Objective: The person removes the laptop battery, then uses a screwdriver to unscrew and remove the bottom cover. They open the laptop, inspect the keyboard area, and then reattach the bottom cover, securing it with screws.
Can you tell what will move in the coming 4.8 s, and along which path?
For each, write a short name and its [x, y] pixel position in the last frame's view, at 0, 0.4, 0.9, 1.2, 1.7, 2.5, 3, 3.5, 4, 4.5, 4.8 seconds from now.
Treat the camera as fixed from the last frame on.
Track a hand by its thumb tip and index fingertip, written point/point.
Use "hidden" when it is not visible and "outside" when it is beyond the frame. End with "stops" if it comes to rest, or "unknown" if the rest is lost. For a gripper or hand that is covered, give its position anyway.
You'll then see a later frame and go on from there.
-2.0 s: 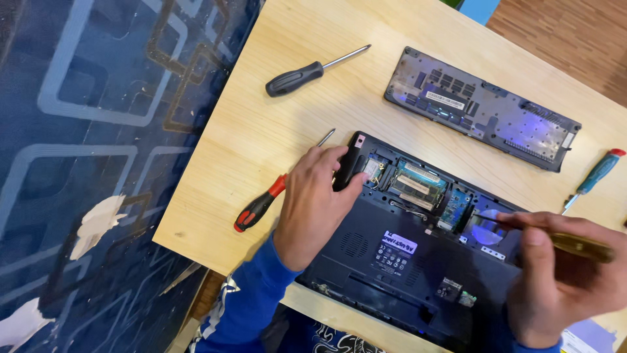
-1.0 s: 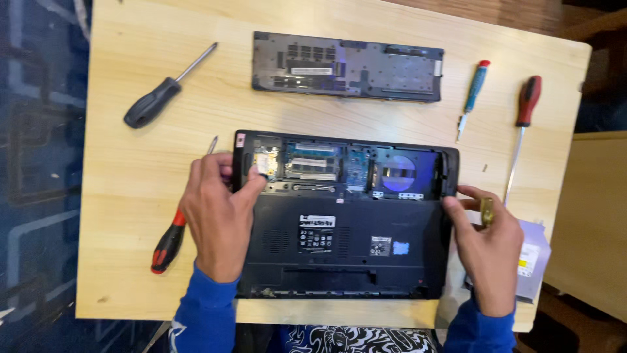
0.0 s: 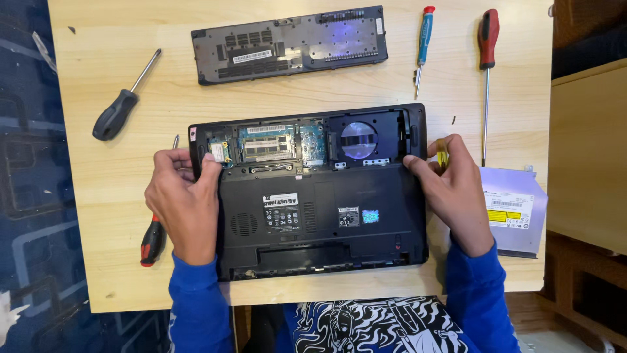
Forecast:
black laptop: [312, 192] [313, 191] [316, 190] [316, 192] [316, 191] [327, 195] [331, 198] [331, 193] stops
yellow-handled screwdriver: [442, 157] [436, 163] [449, 163] [455, 163] [445, 159] [431, 153] stops
left hand: [207, 159]/[191, 159] [201, 161]/[183, 160] [198, 156]/[180, 156] [195, 161]/[180, 165] [206, 156]/[188, 144] [216, 156]/[197, 144] [432, 164]/[409, 147] [437, 166]/[417, 148] [412, 279]/[457, 218] [400, 269]/[435, 245] [401, 275]/[435, 251]
right hand: [409, 159]/[425, 158] [418, 160]/[429, 156] [411, 161]/[431, 141] [416, 161]/[430, 132] [449, 147]/[436, 139] [430, 171]/[434, 156] [433, 167]/[435, 163] [427, 165]/[429, 160] [442, 233]/[438, 233] [459, 245]/[448, 249] [482, 219]/[469, 219]

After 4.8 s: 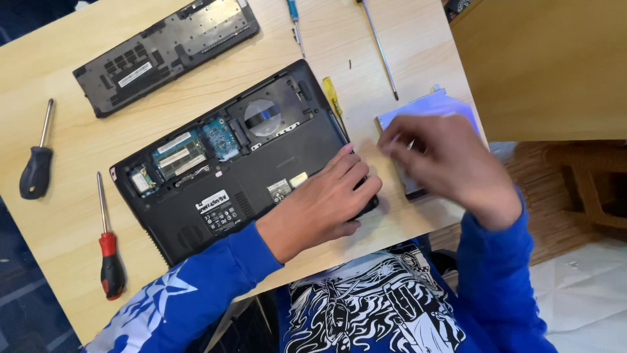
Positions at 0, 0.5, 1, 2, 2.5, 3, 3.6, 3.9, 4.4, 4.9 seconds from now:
black laptop: [245, 173] [242, 177] [239, 178] [231, 179] [233, 178] [236, 180] [244, 189] [242, 192] [236, 188] [239, 187]
yellow-handled screwdriver: [336, 106] [349, 112] [407, 203] [379, 208] [390, 208] [392, 200] [390, 207] [400, 207] [395, 202] [402, 213]
left hand: [352, 227]/[365, 192] [353, 218]/[358, 177] [356, 212]/[346, 182] [374, 200]/[374, 204] [371, 192]/[368, 204] [368, 199]/[373, 197] [369, 207]/[376, 203] [377, 206]/[378, 199] [378, 200]/[376, 204] [373, 201]/[378, 206]
right hand: [397, 144]/[386, 148] [347, 103]/[347, 79] [418, 206]/[421, 194] [368, 225]/[378, 204] [374, 224]/[395, 201] [375, 207]/[383, 183] [377, 208]/[383, 196] [386, 211]/[399, 185] [382, 208]/[393, 178] [381, 212]/[388, 186]

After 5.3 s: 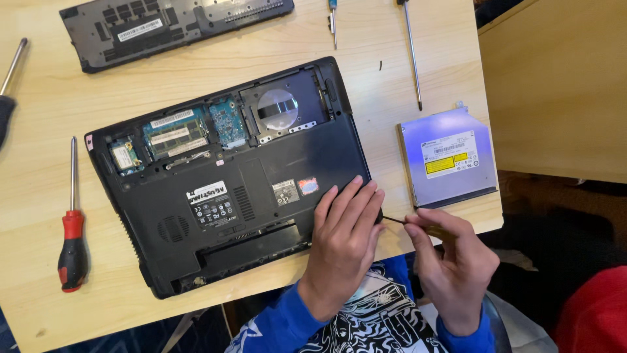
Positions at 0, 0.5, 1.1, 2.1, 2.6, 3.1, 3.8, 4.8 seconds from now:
black laptop: [237, 178] [236, 179] [238, 180] [248, 180] [248, 180] [248, 180] [243, 174] [251, 167]
yellow-handled screwdriver: [419, 227] [428, 213] [427, 213] [406, 101] [370, 180] [352, 243] [365, 256] [375, 260]
teal precision screwdriver with red cap: [332, 6] [332, 6] [332, 6] [332, 6] [332, 6] [378, 94] [441, 213] [447, 225]
left hand: [380, 226]/[383, 193] [380, 226]/[382, 196] [391, 231]/[386, 206] [168, 156]/[167, 136] [384, 195]/[378, 169] [375, 233]/[374, 226] [387, 243]/[386, 239] [392, 239]/[391, 232]
right hand: [408, 229]/[423, 212] [418, 209]/[433, 197] [420, 207]/[448, 193] [388, 101]/[403, 66] [400, 101]/[390, 89] unknown

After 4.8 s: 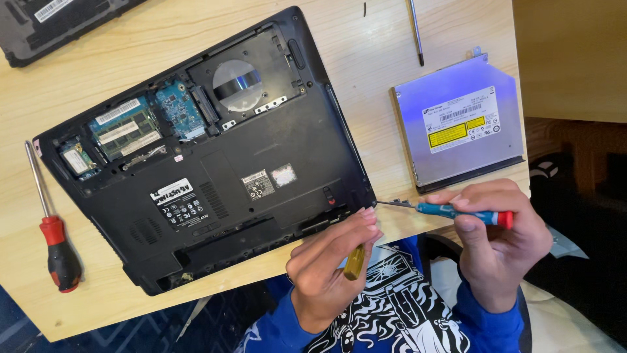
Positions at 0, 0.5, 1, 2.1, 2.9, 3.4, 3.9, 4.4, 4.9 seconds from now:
yellow-handled screwdriver: [357, 260] [359, 263] [374, 268] [372, 273] [370, 273] [381, 277] stops
teal precision screwdriver with red cap: [449, 211] [448, 210] [448, 215] [450, 213] [443, 222] [450, 219] [442, 228] [420, 244] [447, 211]
left hand: [378, 232]/[375, 227] [378, 233]/[378, 229] [385, 245]/[387, 231] stops
right hand: [462, 215]/[461, 205] [462, 215]/[460, 204] [461, 224]/[460, 209] [470, 210]/[466, 206] [454, 231]/[459, 222] [464, 224]/[470, 216] [448, 234]/[454, 226] [409, 257]/[423, 249] [464, 206]/[467, 207]

